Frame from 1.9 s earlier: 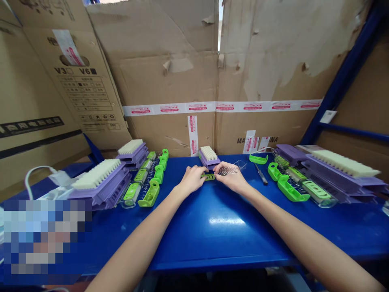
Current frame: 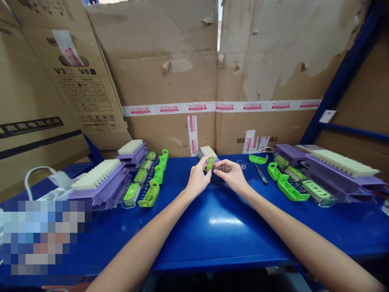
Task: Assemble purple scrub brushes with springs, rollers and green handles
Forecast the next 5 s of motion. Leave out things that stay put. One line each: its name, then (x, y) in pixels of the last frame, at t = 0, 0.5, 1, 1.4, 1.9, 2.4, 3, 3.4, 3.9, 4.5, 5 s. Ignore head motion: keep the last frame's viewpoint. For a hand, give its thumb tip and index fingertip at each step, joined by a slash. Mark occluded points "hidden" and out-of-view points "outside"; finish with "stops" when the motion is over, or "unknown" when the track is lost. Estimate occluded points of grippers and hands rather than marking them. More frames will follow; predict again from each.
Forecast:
metal coil spring: (230, 168) (226, 170) (226, 169) (226, 171) (221, 173) (225, 171) (223, 180) (223, 179) (210, 156) (202, 161) (222, 152)
small green slotted plate: (210, 164) (209, 168) (210, 171) (211, 174) (212, 178) (213, 178) (213, 178) (213, 179) (211, 169) (216, 167) (240, 158)
left hand: (212, 171)/(214, 158) (211, 171)/(210, 163) (211, 172)/(210, 165) (213, 173)/(212, 167) (215, 179)/(215, 170) (216, 178)/(216, 169) (220, 179)/(218, 170) (218, 180)/(216, 170) (215, 172)/(211, 163) (215, 168)/(210, 160) (207, 177)/(214, 167)
right hand: (213, 171)/(215, 168) (212, 172)/(214, 170) (212, 173)/(214, 171) (213, 175)/(213, 172) (212, 178)/(210, 173) (213, 179)/(214, 174) (211, 178)/(215, 173) (212, 179)/(212, 174) (210, 176)/(209, 163) (217, 165)/(214, 164) (237, 152)/(242, 150)

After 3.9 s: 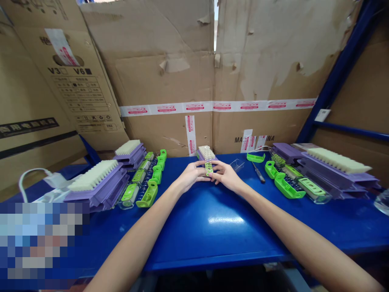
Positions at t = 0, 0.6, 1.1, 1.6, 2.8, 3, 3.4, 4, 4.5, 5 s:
purple scrub brush with green end: (206, 152) (206, 152) (206, 152) (200, 172) (202, 166) stops
metal coil spring: (208, 156) (199, 161) (220, 151) (218, 151) hidden hidden hidden hidden hidden hidden
small green slotted plate: (208, 169) (214, 166) (238, 157) (236, 154) (211, 163) (208, 163) stops
left hand: (212, 172)/(209, 162) (213, 167)/(208, 160) (205, 176)/(212, 167) (210, 186)/(205, 164) (207, 172)/(202, 155) (207, 171)/(204, 155) (207, 170)/(200, 157) stops
right hand: (208, 175)/(207, 163) (215, 164)/(212, 163) (235, 151)/(240, 149) (233, 149)/(237, 144) (212, 167)/(209, 152) (210, 167)/(207, 154) (207, 166)/(208, 152) stops

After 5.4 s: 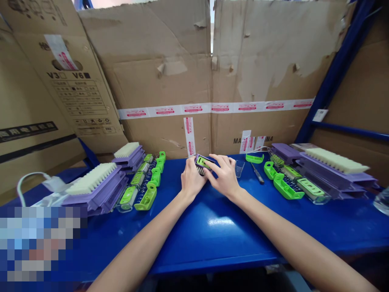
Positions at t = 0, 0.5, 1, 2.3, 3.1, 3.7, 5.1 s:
purple scrub brush with green end: (200, 166) (197, 164) (198, 166) (196, 167) (195, 164) (194, 164) (188, 164)
beige roller with green ends: hidden hidden hidden (213, 165) (210, 166) (212, 168) (203, 161)
left hand: (205, 171)/(196, 157) (204, 167)/(190, 154) (202, 171)/(197, 154) (206, 174)/(207, 157) (204, 173)/(206, 159) (205, 173)/(208, 161) (197, 171)/(197, 154)
right hand: (206, 168)/(204, 163) (222, 170)/(225, 168) (222, 176)/(217, 166) (213, 167)/(218, 153) (212, 163)/(208, 160) (213, 162)/(209, 163) (235, 169)/(238, 155)

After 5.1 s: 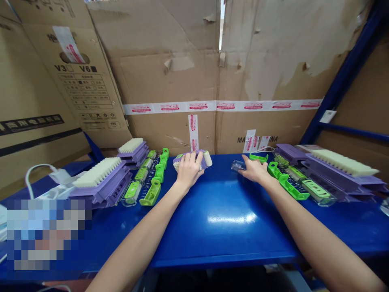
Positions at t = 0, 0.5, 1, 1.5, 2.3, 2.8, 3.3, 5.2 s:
purple scrub brush with green end: (192, 161) (195, 162) (201, 167) (200, 168) (208, 171) (223, 181) (228, 182) (218, 173)
beige roller with green ends: (207, 159) (209, 160) (217, 167) (218, 170) (224, 177) hidden hidden hidden
clear plastic cap: (238, 166) (222, 171) (221, 169) (220, 170) (224, 177) (221, 164) hidden (202, 162)
left hand: (201, 169)/(201, 152) (205, 169)/(205, 152) (211, 174)/(214, 158) (212, 179)/(214, 168) (208, 168)/(197, 157) (202, 156)/(194, 153) (233, 204)/(228, 168) (224, 192)/(219, 165)
right hand: (239, 168)/(242, 154) (222, 178)/(222, 153) (218, 168)/(225, 148) (216, 170)/(221, 151) (223, 163)/(229, 156) (227, 157)/(231, 149) (230, 154)/(227, 153) (276, 140)/(287, 137)

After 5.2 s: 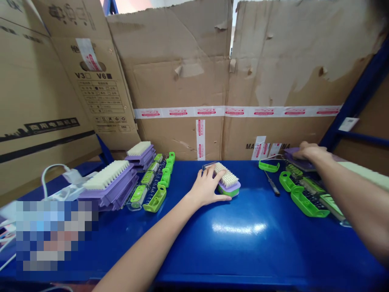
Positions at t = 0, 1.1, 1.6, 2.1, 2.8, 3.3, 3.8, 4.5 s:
purple scrub brush with green end: (225, 180) (216, 174) (218, 177) (219, 176) (249, 151) (303, 142) (300, 157) (295, 160)
clear plastic cap: (208, 167) (203, 166) hidden hidden (237, 128) (291, 130) hidden hidden
purple scrub brush body: (300, 157) (241, 168) stops
left hand: (232, 201)/(226, 171) (221, 192)/(210, 161) (215, 190)/(217, 160) (214, 176)/(221, 165) (212, 170)/(224, 164) (210, 173)/(215, 160) (208, 179)/(212, 166) (208, 180)/(212, 169)
right hand: (288, 148)/(301, 145) (216, 183)/(219, 164) (221, 187)/(215, 166) (228, 172)/(225, 158) (250, 146)/(255, 134) (293, 138)/(323, 130) (291, 155)/(305, 151) (286, 148)/(296, 148)

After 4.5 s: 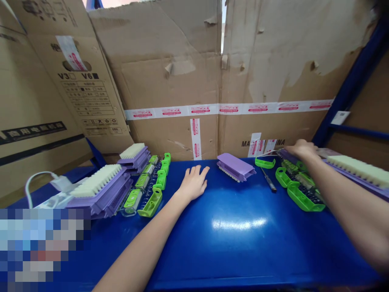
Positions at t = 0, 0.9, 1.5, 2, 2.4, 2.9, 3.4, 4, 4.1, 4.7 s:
purple scrub brush with green end: (291, 157) (300, 160) stops
purple scrub brush body: (235, 166) (230, 180) (220, 172) (216, 177) (208, 169) (204, 167) stops
green plastic handle: (265, 163) (265, 163) (265, 163) (265, 163) (265, 163) (265, 163) (265, 165) (242, 163) (237, 161) (245, 157)
left hand: (205, 180)/(208, 168) (226, 188)/(221, 170) (211, 176)/(213, 168) (206, 164)/(204, 158) (209, 177)/(212, 167) (200, 172)/(207, 164) stops
right hand: (282, 144)/(291, 144) (241, 160)/(238, 158) (233, 165)/(228, 157) (239, 161)/(235, 154) (245, 159)/(240, 154) (232, 177)/(228, 172) (247, 167)/(249, 161) (239, 165)/(237, 157) (239, 162)/(237, 153) (245, 157)/(248, 147)

